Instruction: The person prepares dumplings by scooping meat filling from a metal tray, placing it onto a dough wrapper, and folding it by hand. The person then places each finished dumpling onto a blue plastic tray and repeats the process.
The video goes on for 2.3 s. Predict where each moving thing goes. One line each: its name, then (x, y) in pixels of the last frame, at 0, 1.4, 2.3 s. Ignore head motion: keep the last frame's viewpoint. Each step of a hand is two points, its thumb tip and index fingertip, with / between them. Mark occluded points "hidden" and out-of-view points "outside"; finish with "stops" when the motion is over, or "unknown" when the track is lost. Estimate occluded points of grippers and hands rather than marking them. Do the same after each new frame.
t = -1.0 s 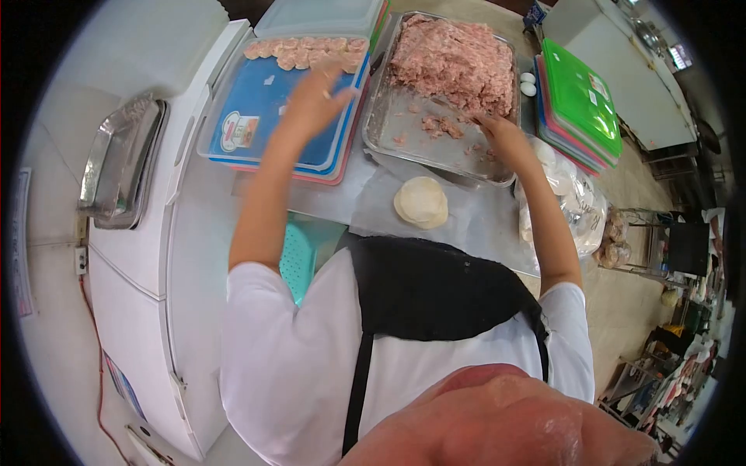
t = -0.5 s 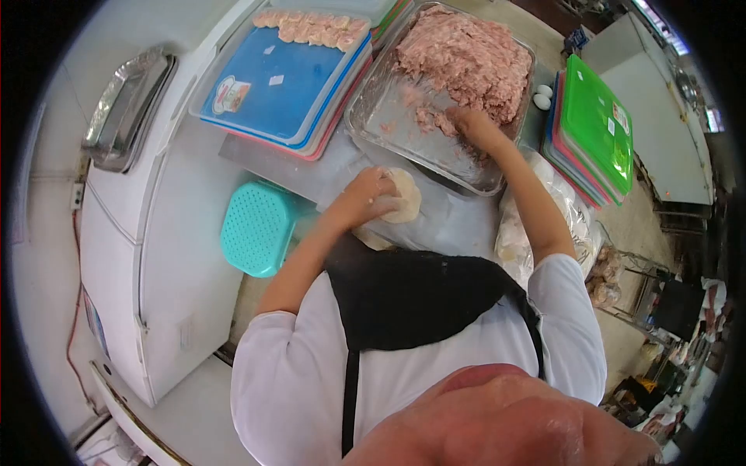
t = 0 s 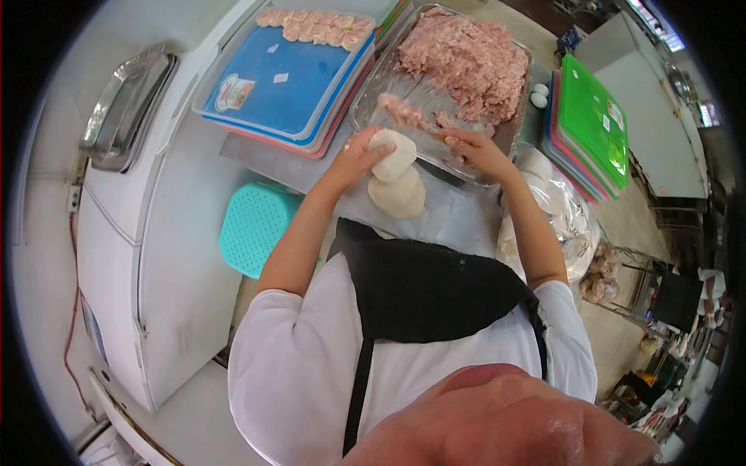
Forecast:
round dough wrapper: (392, 153) (433, 85) (435, 99)
flat metal filling spreader: (424, 126) (464, 107) (461, 120)
scoop of pink meat filling: (400, 110) (431, 86) (440, 104)
left hand: (387, 141)/(391, 138) (443, 115)/(458, 84) (453, 128)/(453, 102)
right hand: (448, 139)/(440, 137) (501, 148)/(495, 138) (503, 145)/(496, 133)

